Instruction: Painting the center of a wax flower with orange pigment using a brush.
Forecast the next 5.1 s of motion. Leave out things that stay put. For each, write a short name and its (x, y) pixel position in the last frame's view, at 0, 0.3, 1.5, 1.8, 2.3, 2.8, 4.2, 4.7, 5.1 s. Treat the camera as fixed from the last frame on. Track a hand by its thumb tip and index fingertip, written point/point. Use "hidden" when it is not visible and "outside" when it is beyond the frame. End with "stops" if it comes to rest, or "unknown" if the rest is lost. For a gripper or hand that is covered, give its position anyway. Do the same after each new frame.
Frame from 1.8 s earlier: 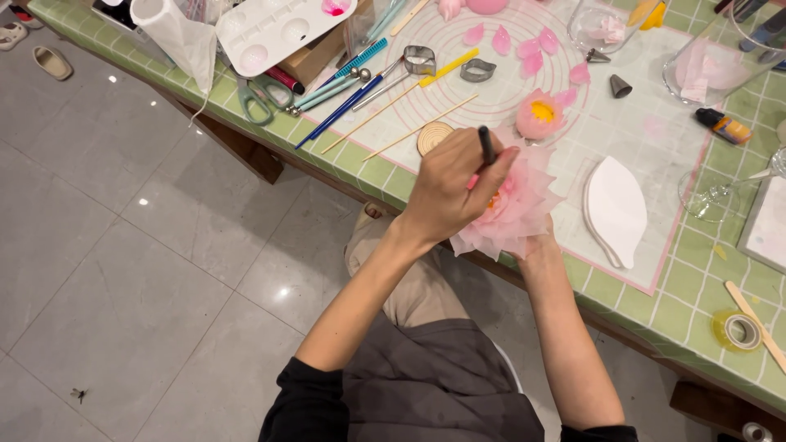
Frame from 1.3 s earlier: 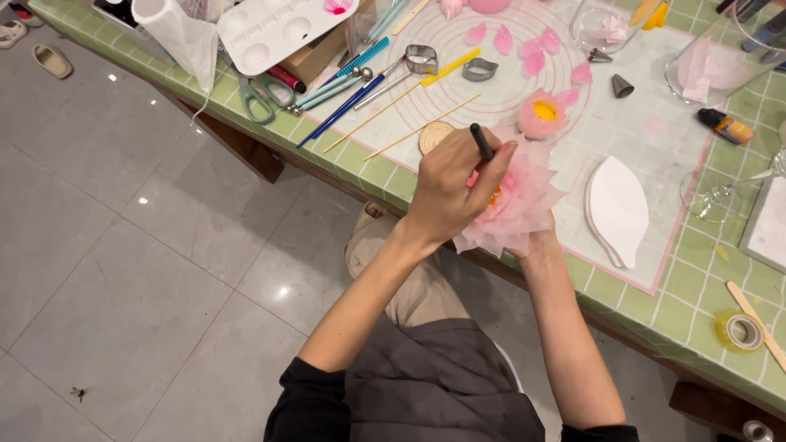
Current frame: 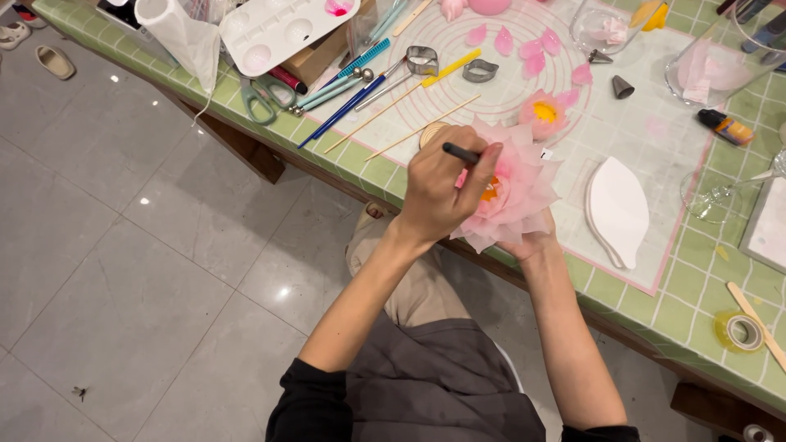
large pink wax flower: (501, 187) (499, 187) (499, 181) (499, 181) (498, 181) (496, 181) (494, 180) (479, 179) (474, 191)
black paintbrush: (469, 157) (467, 151) (460, 164) (461, 160) (456, 160) (442, 158) (410, 172) (411, 215) (485, 152)
left hand: (495, 149)/(482, 157) (493, 144)/(480, 154) (484, 154)/(472, 160) (487, 153)/(475, 159) (481, 148)/(472, 160) (466, 147)/(461, 159) (433, 162)/(427, 172) (438, 193)/(427, 194) (493, 160)/(481, 151)

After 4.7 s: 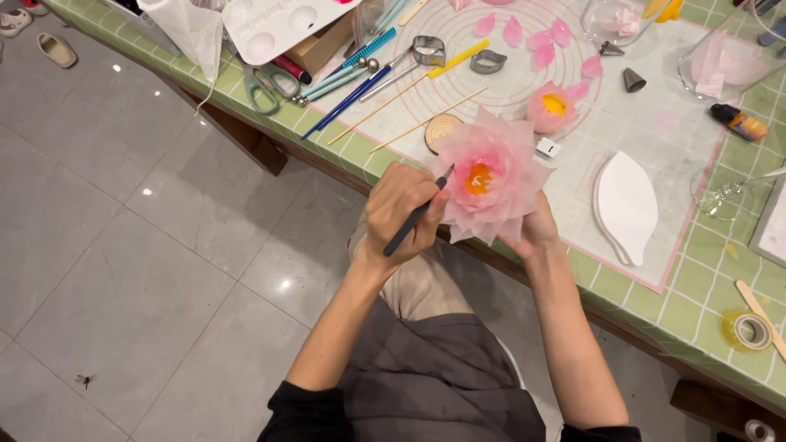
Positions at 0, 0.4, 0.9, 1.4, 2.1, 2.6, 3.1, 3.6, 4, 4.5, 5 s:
large pink wax flower: (486, 177) (480, 188) (479, 187) (479, 178) (504, 172) (508, 174) (512, 178) (511, 178) (512, 185) (510, 193) (509, 195)
black paintbrush: (419, 211) (495, 148) (491, 149) (469, 125) (379, 116) (430, 132) (485, 151) (483, 140) (517, 157) (535, 162) (535, 147)
left hand: (446, 189)/(435, 191) (503, 157)/(491, 147) (499, 158)/(487, 144) (480, 134)/(474, 114) (406, 111)/(410, 114) (462, 137)/(458, 136) (511, 157)/(500, 154) (514, 147)/(507, 145) (541, 168)/(521, 163) (553, 170)/(539, 158) (555, 155)/(544, 135)
right hand: (518, 169)/(490, 156) (520, 165)/(487, 161) (517, 164)/(483, 160) (515, 166)/(482, 157) (537, 166)/(498, 147) (537, 164)/(495, 150) (531, 171)/(500, 159) (528, 169)/(500, 159) (531, 165)/(507, 154) (531, 173)/(502, 166) (528, 172)/(497, 161)

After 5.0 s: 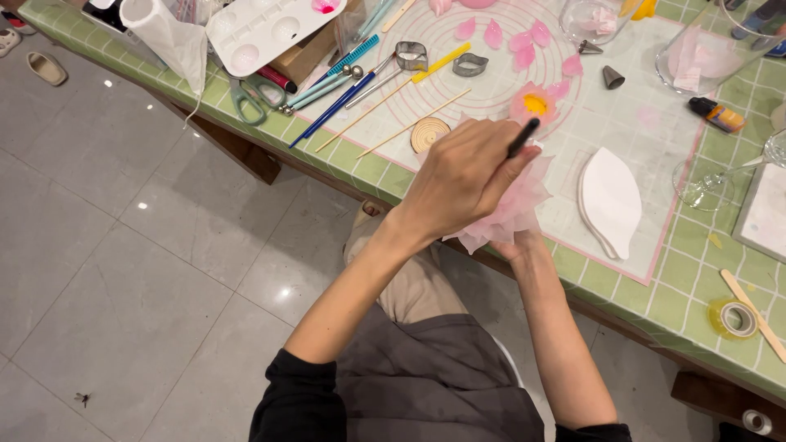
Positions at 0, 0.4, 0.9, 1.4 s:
black paintbrush: (515, 147) (527, 142) (516, 146) (483, 146)
left hand: (534, 154)/(523, 135) (540, 150)/(538, 128) (532, 161)/(531, 142) (512, 152)/(496, 152)

